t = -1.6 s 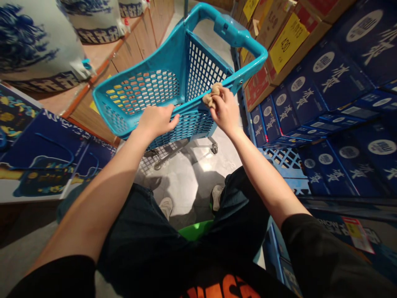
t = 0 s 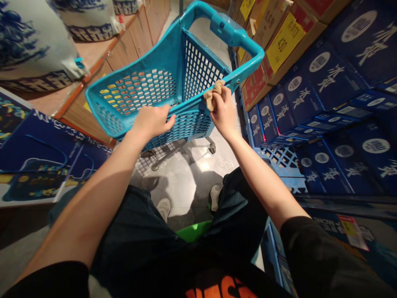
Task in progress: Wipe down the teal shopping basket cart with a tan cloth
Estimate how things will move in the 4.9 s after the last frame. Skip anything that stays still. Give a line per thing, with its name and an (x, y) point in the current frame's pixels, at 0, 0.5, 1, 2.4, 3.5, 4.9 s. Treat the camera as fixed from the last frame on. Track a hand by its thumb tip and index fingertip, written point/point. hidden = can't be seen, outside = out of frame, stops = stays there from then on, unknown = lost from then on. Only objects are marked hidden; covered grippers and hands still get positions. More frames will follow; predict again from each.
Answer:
tan cloth: (213, 94) (206, 97) (199, 103) (206, 96) (222, 85) (216, 90)
right hand: (209, 105)/(207, 96) (206, 106)/(203, 99) (202, 110)/(198, 102) (199, 108)/(198, 99) (221, 100)/(216, 97) (209, 101)/(208, 95)

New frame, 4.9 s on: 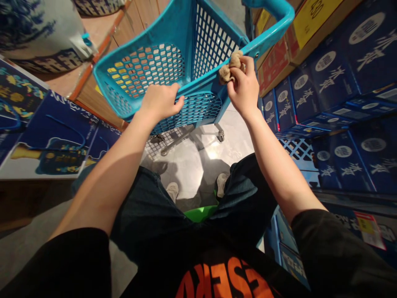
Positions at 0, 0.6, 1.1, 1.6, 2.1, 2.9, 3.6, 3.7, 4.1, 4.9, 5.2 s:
tan cloth: (230, 67) (237, 65) (234, 66) (230, 67) (220, 73) (240, 61) (220, 73) (229, 67) (221, 72) (224, 71) (234, 64)
right hand: (221, 81)/(220, 74) (225, 80)/(225, 67) (224, 82)/(222, 71) (219, 87)/(219, 75) (216, 90)/(214, 80) (231, 77)/(230, 64) (214, 91)/(213, 79) (223, 85)/(219, 75) (215, 90)/(214, 79) (214, 89)/(214, 78) (225, 80)/(223, 73)

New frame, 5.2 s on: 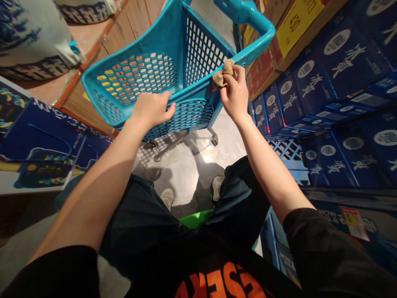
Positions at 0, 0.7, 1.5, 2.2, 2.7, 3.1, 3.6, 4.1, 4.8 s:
tan cloth: (223, 73) (203, 86) (227, 72) (202, 87) (206, 84) (226, 72) (219, 77) (216, 78) (196, 87)
left hand: (173, 106)/(168, 101) (173, 105)/(169, 100) (173, 107)/(169, 102) (173, 106)/(170, 101) (174, 106)/(170, 101) (173, 106)/(169, 101) (173, 106)/(169, 100) (172, 102)/(169, 99) (165, 106)/(166, 94)
right hand: (216, 87)/(214, 81) (202, 104)/(199, 90) (220, 85)/(217, 75) (202, 106)/(198, 91) (202, 103)/(200, 87) (216, 87)/(216, 77) (210, 91)/(211, 81) (207, 93)/(207, 83) (194, 103)/(192, 90)

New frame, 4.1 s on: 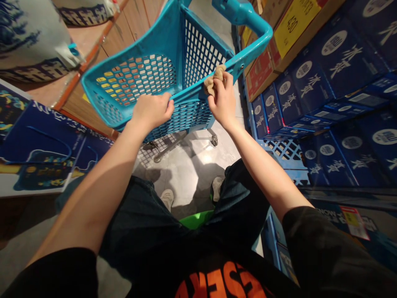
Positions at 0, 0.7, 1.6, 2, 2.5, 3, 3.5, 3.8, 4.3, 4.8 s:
tan cloth: (215, 79) (195, 89) (218, 78) (215, 79) (210, 81) (202, 86) (196, 90) (208, 83) (209, 82) (206, 84)
left hand: (171, 103)/(168, 101) (164, 108)/(166, 96) (176, 108)/(179, 95) (177, 107)/(180, 93) (175, 106)/(177, 94) stops
right hand: (206, 94)/(206, 84) (193, 104)/(191, 92) (207, 90)/(208, 82) (205, 89)/(206, 84) (203, 92)/(201, 84) (197, 99)/(195, 88) (192, 104)/(190, 91) (202, 95)/(200, 84) (205, 93)/(203, 83) (202, 94)/(200, 85)

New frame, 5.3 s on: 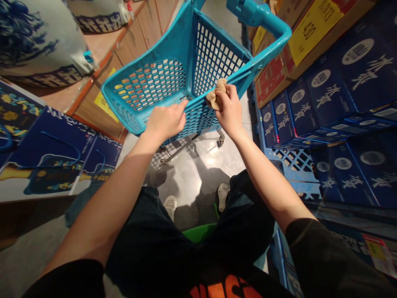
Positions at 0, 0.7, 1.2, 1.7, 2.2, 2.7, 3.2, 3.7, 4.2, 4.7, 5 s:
tan cloth: (216, 94) (198, 106) (206, 99) (219, 91) (207, 98) (213, 96) (209, 101) (207, 102) (209, 101) (212, 99) (212, 99)
left hand: (184, 116)/(186, 101) (184, 116)/(185, 101) (180, 114)/(185, 100) (174, 116)/(176, 105) (172, 116)/(167, 116) (172, 117)/(168, 115) (176, 119)/(172, 117) stops
right hand: (212, 105)/(210, 94) (198, 116)/(195, 105) (203, 114)/(199, 100) (216, 101)/(215, 91) (207, 108)/(203, 99) (208, 106)/(205, 96) (204, 112)/(202, 102) (203, 112)/(201, 105) (206, 112)/(204, 105) (210, 111)/(208, 99) (209, 113)/(207, 102)

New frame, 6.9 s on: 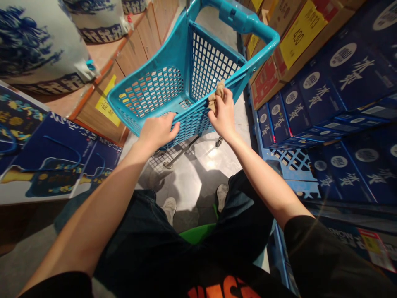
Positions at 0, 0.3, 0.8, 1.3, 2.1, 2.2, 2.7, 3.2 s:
tan cloth: (216, 96) (230, 88) (218, 93) (215, 95) (209, 98) (209, 98) (200, 111) (202, 112)
left hand: (177, 124)/(172, 118) (176, 124)/(172, 118) (174, 123)/(171, 117) (175, 124)/(172, 117) (167, 129)/(169, 114) (162, 130)/(164, 121) (172, 135)/(167, 130) (178, 135)/(173, 131)
right hand: (206, 108)/(207, 99) (218, 98)/(218, 90) (207, 106)/(207, 97) (207, 108)/(207, 100) (211, 108)/(206, 100) (211, 105)/(206, 100) (199, 117)/(197, 115) (203, 117)/(200, 116)

